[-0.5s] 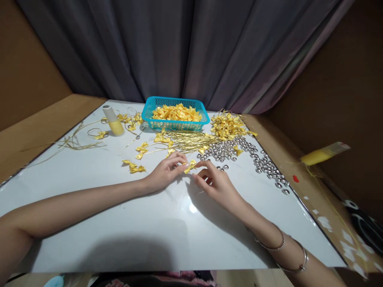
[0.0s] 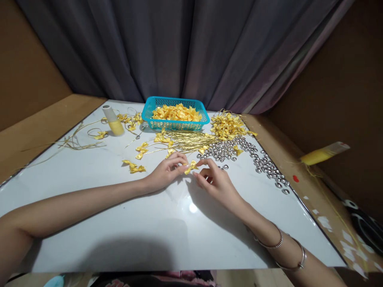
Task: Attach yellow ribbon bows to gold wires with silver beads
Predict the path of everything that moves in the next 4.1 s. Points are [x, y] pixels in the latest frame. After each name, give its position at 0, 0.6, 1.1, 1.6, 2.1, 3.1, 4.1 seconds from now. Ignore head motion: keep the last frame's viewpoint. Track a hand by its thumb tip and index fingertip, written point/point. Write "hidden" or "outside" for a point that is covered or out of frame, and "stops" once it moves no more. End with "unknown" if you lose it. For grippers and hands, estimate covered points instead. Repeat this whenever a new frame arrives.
yellow ribbon bow with gold loop and silver bead: [191, 167] [190, 167] [191, 168] [191, 167] [191, 168] [187, 160] [176, 150]
needle with yellow thread: hidden hidden hidden hidden hidden [194, 173] [204, 163]
left hand: [189, 166]/[189, 171] [190, 165]/[188, 171] [190, 167]/[189, 172] [190, 166]/[190, 173] [189, 166]/[189, 172] [186, 159]/[185, 165] [175, 149]/[177, 153]
right hand: [196, 174]/[196, 169] [192, 172]/[192, 170] [195, 174]/[195, 169] [198, 172]/[194, 169] [196, 171]/[195, 172] [196, 176]/[195, 183] [207, 165]/[202, 168]

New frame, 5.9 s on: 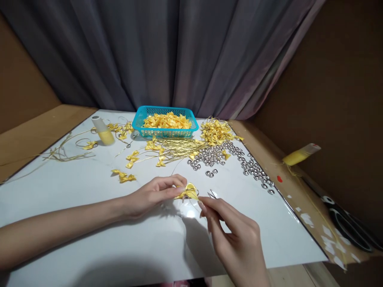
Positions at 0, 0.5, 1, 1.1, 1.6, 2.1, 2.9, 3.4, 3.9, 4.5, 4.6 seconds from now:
yellow ribbon bow with gold loop and silver bead: [189, 192] [185, 180] [187, 183] [187, 186] [189, 189] [189, 189] [189, 189] [189, 190] stops
needle with yellow thread: [198, 199] [175, 206] [194, 193] [194, 193] [196, 195] [196, 195] [196, 197] stops
left hand: [183, 189]/[183, 199] [180, 179]/[179, 188] [182, 181]/[181, 191] [182, 183]/[181, 194] [183, 185]/[182, 196] [183, 185]/[183, 196] [184, 186]/[183, 197] stops
right hand: [208, 209]/[197, 206] [176, 212]/[173, 217] [202, 200]/[194, 204] [204, 199]/[195, 202] [206, 200]/[195, 204] [207, 200]/[196, 204] [207, 202]/[196, 207] [206, 201]/[195, 205] [201, 200]/[194, 212] [199, 199]/[193, 207] [200, 199]/[193, 208]

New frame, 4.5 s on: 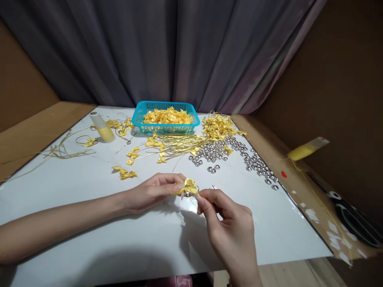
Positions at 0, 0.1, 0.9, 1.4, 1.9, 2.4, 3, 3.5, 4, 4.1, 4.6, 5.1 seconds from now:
yellow ribbon bow with gold loop and silver bead: [189, 188] [188, 188] [189, 188] [187, 185] [186, 185] [186, 186] [186, 189] [188, 186] [187, 190] [187, 190] [183, 196] [186, 198]
needle with yellow thread: [196, 194] [195, 194] [196, 195] [195, 191] [194, 192] [194, 192] hidden hidden hidden hidden hidden [206, 162]
left hand: [185, 184]/[185, 195] [184, 185]/[185, 194] [185, 186]/[182, 196] [184, 183]/[183, 191] [184, 183]/[181, 193] [183, 184]/[183, 192] [185, 186]/[185, 194] [185, 184]/[186, 194] [187, 188]/[184, 197] [187, 189]/[182, 199] [186, 191]/[185, 198] [187, 196]/[184, 205]
right hand: [201, 196]/[195, 204] [202, 196]/[195, 205] [215, 201]/[198, 206] [209, 195]/[196, 200] [211, 198]/[195, 203] [213, 205]/[197, 206] [207, 200]/[191, 203] [202, 194]/[198, 188] [204, 195]/[200, 187] [206, 191]/[205, 190] [186, 185]/[193, 196] [207, 155]/[215, 174]

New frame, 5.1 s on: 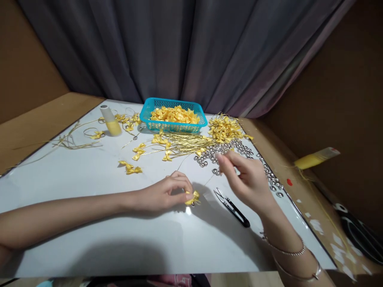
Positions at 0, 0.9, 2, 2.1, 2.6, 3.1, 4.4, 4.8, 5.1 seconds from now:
yellow ribbon bow with gold loop and silver bead: [193, 199] [196, 204] [192, 203] [192, 203] [193, 200] [192, 198] [192, 193] [191, 184] [191, 181]
needle with yellow thread: [217, 163] [210, 176] hidden hidden hidden hidden [207, 192] [225, 163] [239, 153]
left hand: [194, 196]/[190, 205] [194, 202]/[191, 212] [191, 197]/[188, 205] [191, 198]/[189, 205] [193, 199]/[190, 205] [193, 195]/[189, 202] [190, 191]/[184, 196] [189, 183]/[182, 189] [189, 179]/[182, 187]
right hand: [219, 157]/[226, 177] [220, 156]/[215, 171] [199, 203]/[197, 202] [199, 203]/[198, 202] [199, 202]/[198, 202] [198, 198]/[197, 199] [207, 196]/[211, 199] [225, 160]/[223, 164] [243, 152]/[239, 147]

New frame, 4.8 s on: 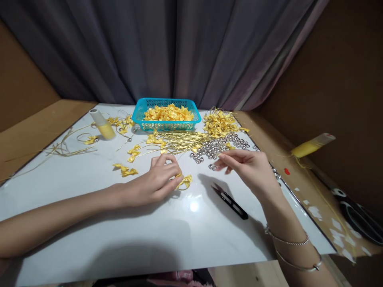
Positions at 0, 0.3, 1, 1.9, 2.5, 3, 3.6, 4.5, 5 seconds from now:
yellow ribbon bow with gold loop and silver bead: [184, 181] [184, 178] [183, 171] [183, 170] [183, 170] [183, 167] [183, 163] stops
needle with yellow thread: [217, 158] [228, 146] [185, 179] [184, 181] [184, 182] [182, 175] [181, 171] [184, 171] [184, 170]
left hand: [182, 180]/[177, 187] [182, 176]/[177, 184] [182, 168]/[178, 179] [177, 168]/[178, 175] [179, 170]/[179, 176] [179, 164]/[178, 175] [179, 160]/[176, 175] [180, 161]/[180, 176] [182, 162]/[181, 177]
right hand: [217, 155]/[216, 159] [232, 144]/[228, 140] [189, 182]/[187, 180] [189, 184]/[184, 192] [190, 184]/[185, 193] [189, 181]/[180, 185] [189, 180]/[179, 181] [191, 180]/[179, 175] [191, 178]/[180, 178]

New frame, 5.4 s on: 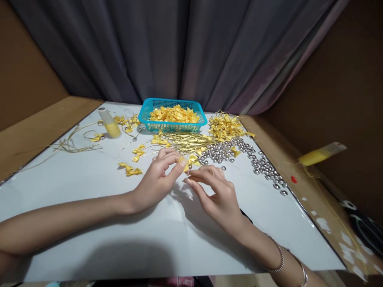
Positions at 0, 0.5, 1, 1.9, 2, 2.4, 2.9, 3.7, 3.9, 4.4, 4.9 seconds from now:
yellow ribbon bow with gold loop and silver bead: [191, 163] [194, 170] [197, 176] [193, 170] [193, 171] [194, 172] [195, 174] [200, 192] [201, 197] [197, 189] [198, 190]
needle with yellow thread: hidden hidden hidden [188, 188] [188, 188] [187, 186] [187, 186] [198, 210] [198, 211] hidden hidden
left hand: [186, 161]/[184, 175] [188, 167]/[186, 181] [190, 174]/[190, 189] [188, 167]/[187, 178] [188, 167]/[187, 177] [189, 169]/[188, 179] [190, 172]/[190, 180] [196, 189]/[193, 197] [198, 194]/[193, 202] [197, 183]/[192, 194] [197, 184]/[191, 195]
right hand: [192, 179]/[186, 177] [193, 184]/[185, 195] [194, 183]/[191, 201] [187, 187]/[185, 197] [188, 187]/[185, 197] [190, 184]/[187, 194] [193, 184]/[193, 193] [206, 177]/[205, 162] [200, 185]/[203, 157] [194, 199]/[199, 158] [192, 202]/[198, 159]

